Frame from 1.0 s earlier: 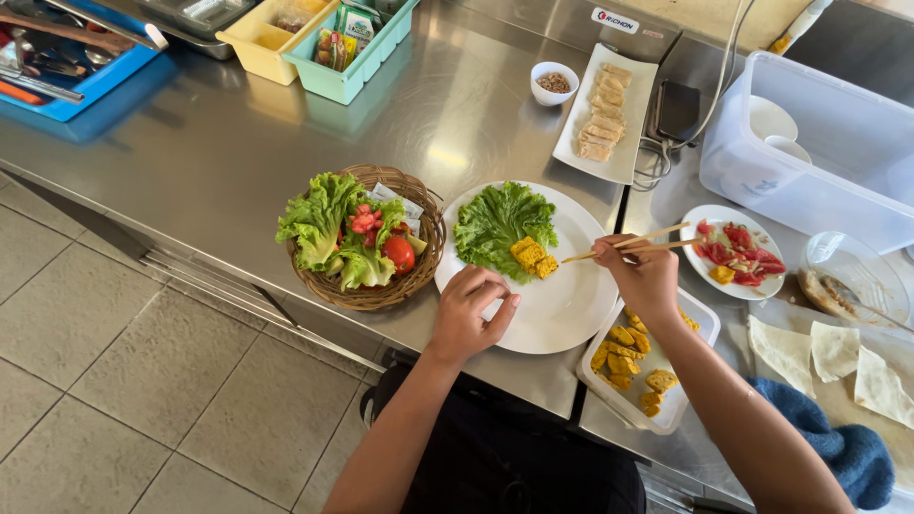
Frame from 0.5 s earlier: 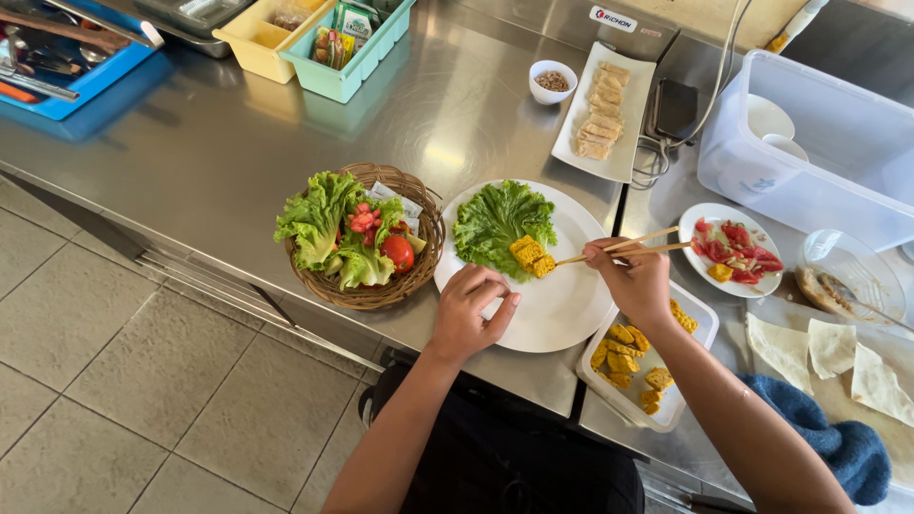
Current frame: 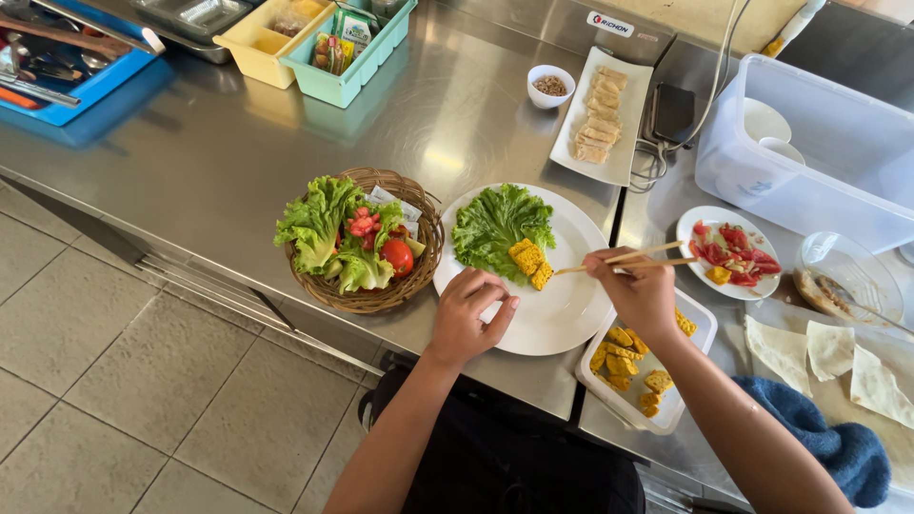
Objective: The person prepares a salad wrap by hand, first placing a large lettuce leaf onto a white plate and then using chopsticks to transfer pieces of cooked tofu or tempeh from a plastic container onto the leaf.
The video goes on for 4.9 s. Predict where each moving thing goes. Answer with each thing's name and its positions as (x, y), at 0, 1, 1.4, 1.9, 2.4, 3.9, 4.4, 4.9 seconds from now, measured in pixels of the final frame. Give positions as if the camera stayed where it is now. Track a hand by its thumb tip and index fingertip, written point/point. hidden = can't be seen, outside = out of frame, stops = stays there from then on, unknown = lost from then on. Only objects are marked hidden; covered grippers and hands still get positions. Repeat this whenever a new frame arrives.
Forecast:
pair of wooden chopsticks: (626, 260) (610, 280) (611, 269) (610, 272) (613, 270) (813, 325) (787, 362) (750, 378)
left hand: (516, 298)/(503, 303) (518, 300)/(504, 302) (516, 300)/(504, 302) (517, 300)/(505, 303) (517, 302)/(505, 304) (517, 299)/(506, 306) (533, 311)/(520, 316) (534, 316)/(519, 320)
right hand: (595, 262)/(595, 255) (574, 281)/(574, 276) (583, 273)/(582, 269) (578, 274)/(578, 270) (578, 274)/(577, 269) (771, 306)/(769, 299) (732, 347)/(729, 343) (696, 364)/(694, 356)

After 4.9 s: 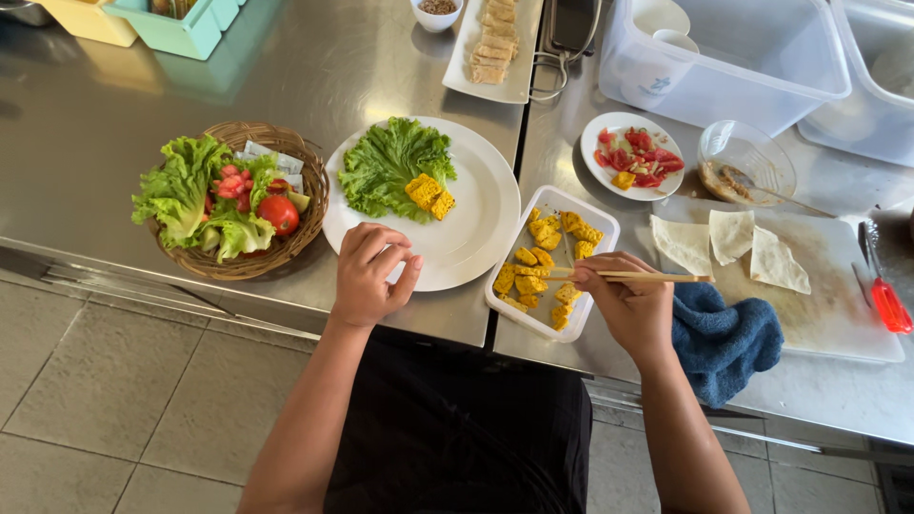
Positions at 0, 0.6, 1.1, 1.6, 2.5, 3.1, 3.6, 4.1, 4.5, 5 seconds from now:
pair of wooden chopsticks: (628, 276) (641, 268) (618, 263) (622, 262) (552, 185) (459, 143) (431, 154) (440, 146) (460, 132) (467, 138)
yellow tempeh piece: (543, 258) (541, 266) (534, 266) (534, 262) (469, 217) (445, 183) (439, 186) stops
left hand: (419, 254)/(406, 262) (419, 254)/(404, 261) (414, 253)/(401, 261) (410, 254)/(397, 261) (401, 247)/(391, 256) stops
right hand: (581, 272)/(580, 265) (605, 262)/(602, 257) (576, 260)/(574, 254) (583, 254)/(584, 252) (507, 193)/(509, 192) (443, 164)/(442, 161) (420, 177)/(427, 176) (426, 172)/(429, 166) (440, 158)/(439, 151) (447, 164)/(446, 157)

